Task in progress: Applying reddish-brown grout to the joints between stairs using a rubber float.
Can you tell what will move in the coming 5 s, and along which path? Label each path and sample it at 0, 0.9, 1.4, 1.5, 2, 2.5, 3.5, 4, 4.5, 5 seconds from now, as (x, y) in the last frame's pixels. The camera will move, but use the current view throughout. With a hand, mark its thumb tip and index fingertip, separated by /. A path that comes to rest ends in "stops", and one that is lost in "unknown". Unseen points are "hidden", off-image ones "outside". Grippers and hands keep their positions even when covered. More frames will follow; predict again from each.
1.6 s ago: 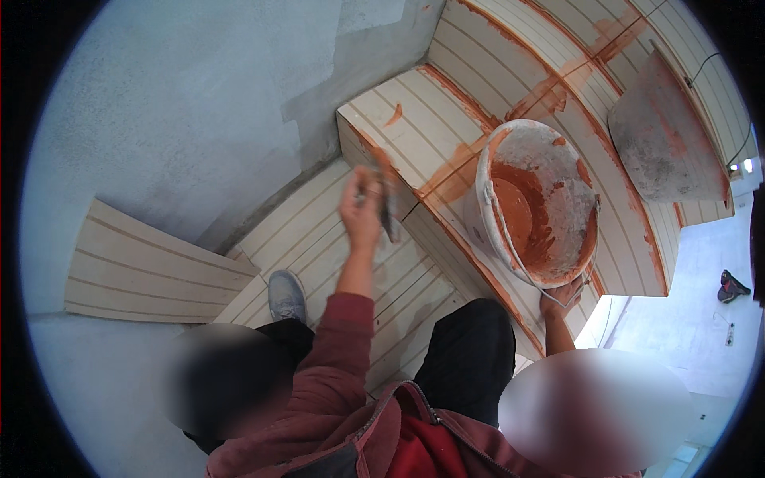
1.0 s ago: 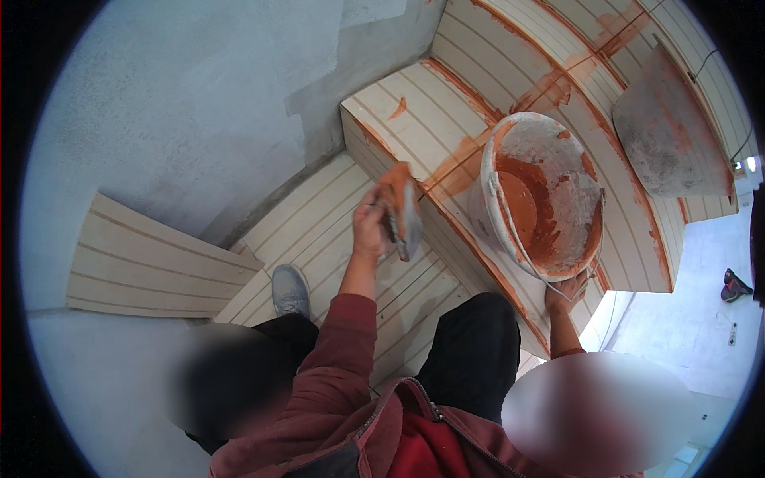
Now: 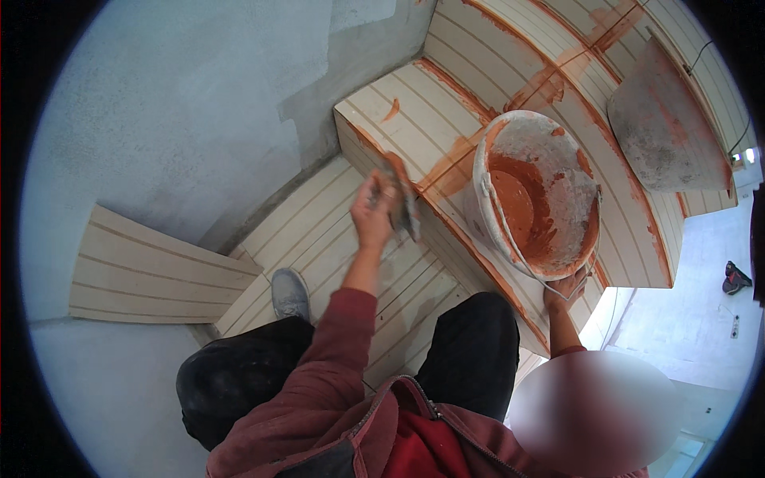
rubber grout float: (402, 200) (390, 202) (388, 194) (384, 195) (392, 191) (355, 174) (373, 194) (389, 205) (443, 191) (432, 221)
left hand: (383, 185)/(372, 170) (381, 190)/(378, 171) (399, 185)/(381, 164) (394, 186)/(380, 166) (388, 199)/(380, 175) (344, 158)/(333, 146) (372, 186)/(360, 171) (367, 191)/(370, 177) (427, 189)/(411, 164) (420, 216)/(410, 194)

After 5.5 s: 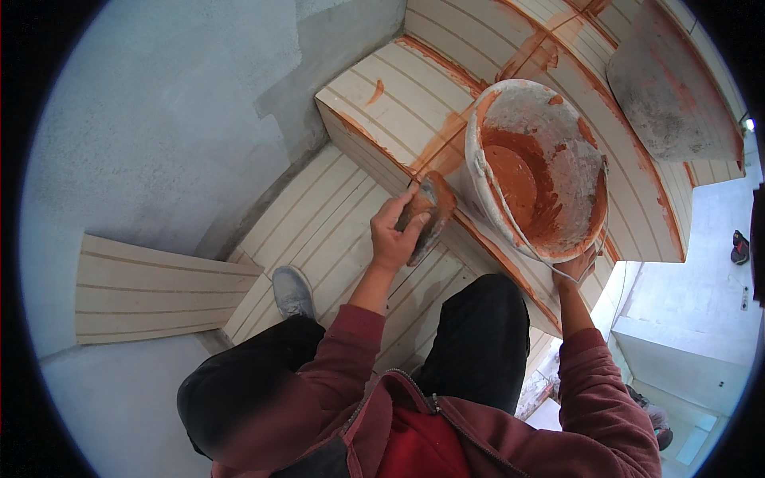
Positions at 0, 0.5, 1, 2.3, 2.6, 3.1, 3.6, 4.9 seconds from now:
rubber grout float: (428, 215) (324, 159) (345, 174) (378, 215) (382, 195) (391, 198) (362, 195) (385, 197)
left hand: (422, 211)/(412, 186) (314, 143)/(300, 135) (339, 150)/(336, 145) (379, 193)/(382, 175) (373, 189)/(364, 162) (385, 207)/(380, 183) (356, 189)/(347, 171) (368, 186)/(362, 166)

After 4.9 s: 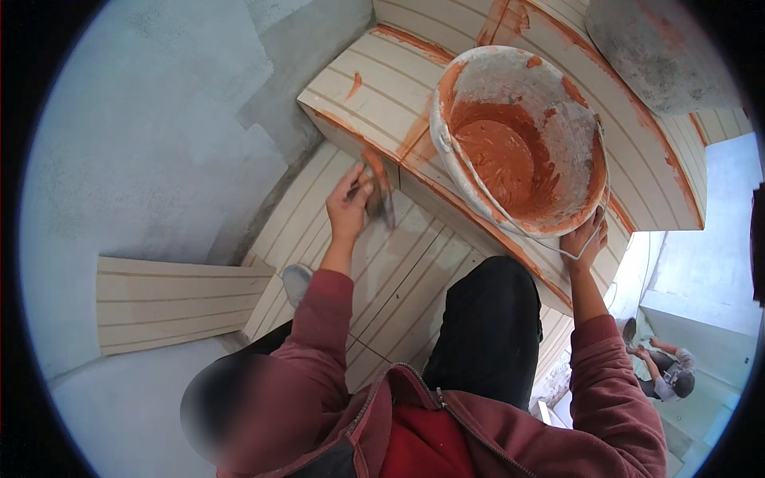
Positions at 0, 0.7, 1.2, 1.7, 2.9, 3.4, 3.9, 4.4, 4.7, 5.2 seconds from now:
rubber grout float: (378, 188) (371, 192) (359, 171) (380, 194) (409, 258) (335, 135) (470, 146) (478, 120) (268, 119) (324, 141)
left hand: (359, 179)/(351, 160) (361, 185)/(358, 168) (361, 148)/(368, 129) (369, 181)/(366, 163) (404, 226)/(409, 216) (313, 112)/(346, 107) (495, 130)/(477, 122) (496, 99)/(495, 109) (257, 114)/(278, 91) (317, 136)/(298, 126)

